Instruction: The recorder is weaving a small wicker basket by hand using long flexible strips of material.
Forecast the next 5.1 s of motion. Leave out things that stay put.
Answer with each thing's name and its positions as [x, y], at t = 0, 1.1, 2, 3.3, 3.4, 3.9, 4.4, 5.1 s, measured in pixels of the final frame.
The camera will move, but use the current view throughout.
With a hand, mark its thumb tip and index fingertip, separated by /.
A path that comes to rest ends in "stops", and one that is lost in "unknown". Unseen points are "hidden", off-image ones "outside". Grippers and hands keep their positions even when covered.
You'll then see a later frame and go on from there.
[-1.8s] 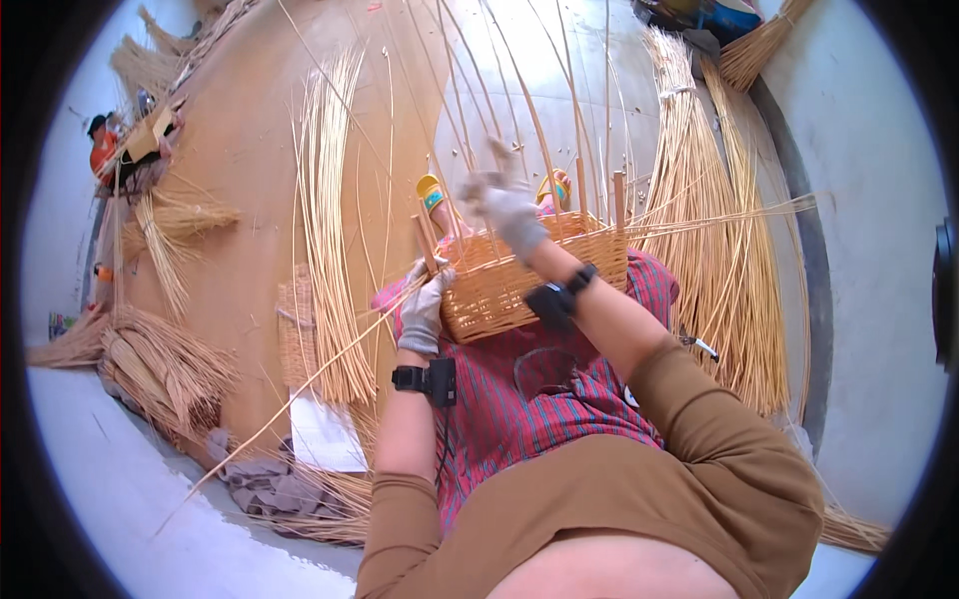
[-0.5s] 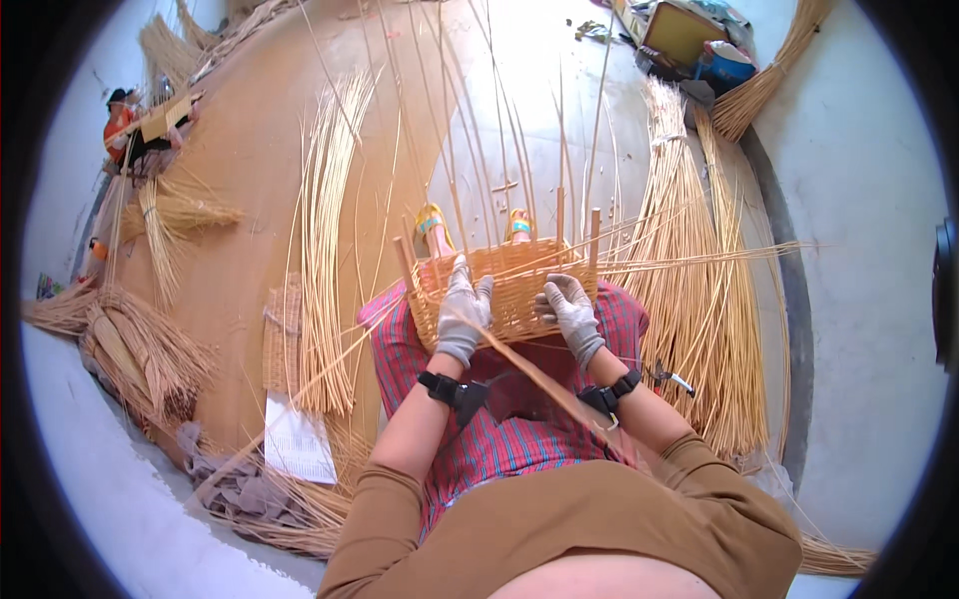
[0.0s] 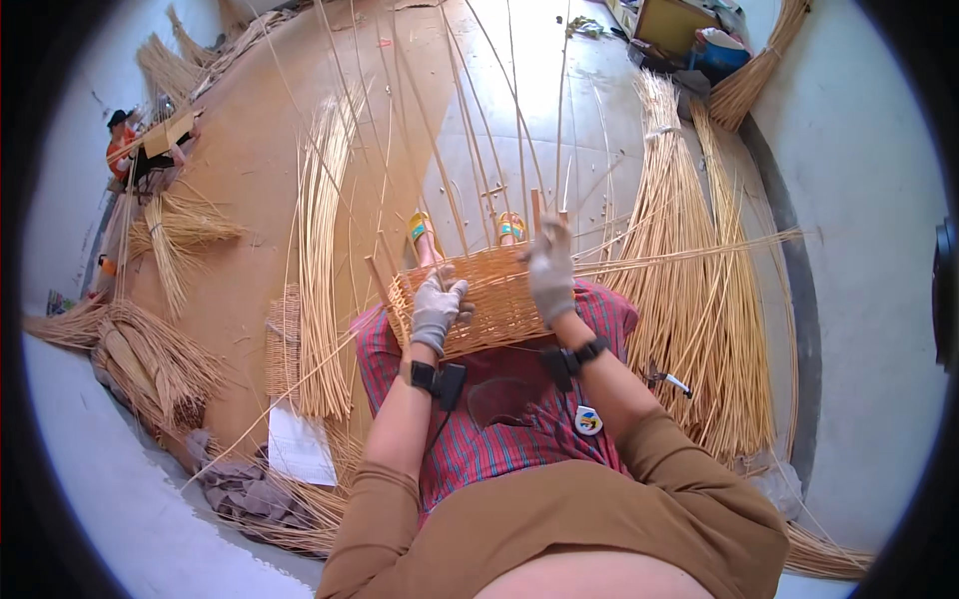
long wicker weaving strips: [517, 274] [494, 283] [503, 298] [473, 305] [470, 304] [469, 299] [483, 304] [525, 301]
left hand: [458, 286]/[449, 276] [397, 339]/[386, 326] [407, 351]/[396, 337] [422, 325]/[411, 310] [423, 325]/[404, 307] [453, 333]/[438, 298] [460, 332]/[456, 297] [524, 309]/[531, 280]
right hand: [518, 239]/[533, 213] [529, 260]/[534, 263] [547, 284]/[547, 289] [500, 315]/[500, 311] [507, 291]/[506, 290] [469, 262]/[471, 257] [536, 301]/[529, 291] [598, 278]/[607, 257]

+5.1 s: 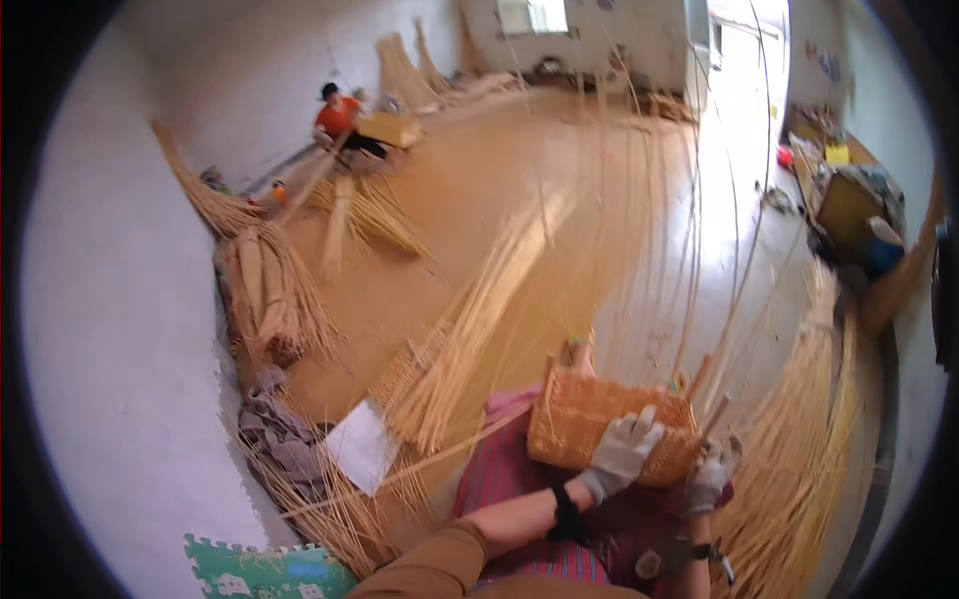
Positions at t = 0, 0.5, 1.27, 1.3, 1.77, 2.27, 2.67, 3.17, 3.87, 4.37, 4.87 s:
long wicker weaving strips: [644, 428] [698, 428] [497, 427] [498, 427] [540, 411] [553, 415] [612, 415] [655, 426] [573, 417] [591, 411] [617, 416]
left hand: [642, 434]/[660, 410] [659, 452]/[676, 419] [530, 416]/[524, 402] [530, 416]/[524, 402] [536, 413]/[541, 397] [547, 403]/[546, 396] [592, 444]/[612, 408] [633, 451]/[661, 416] [537, 429]/[525, 400] [571, 440]/[580, 402] [555, 436]/[557, 419]
right hand: [711, 430]/[725, 415] [701, 427]/[713, 403] [517, 453]/[518, 430] [517, 455]/[518, 432] [565, 461]/[562, 445] [610, 380]/[629, 351] [639, 384]/[644, 365] [691, 394]/[699, 370] [598, 416]/[586, 418] [615, 391]/[611, 385] [651, 453]/[654, 429]

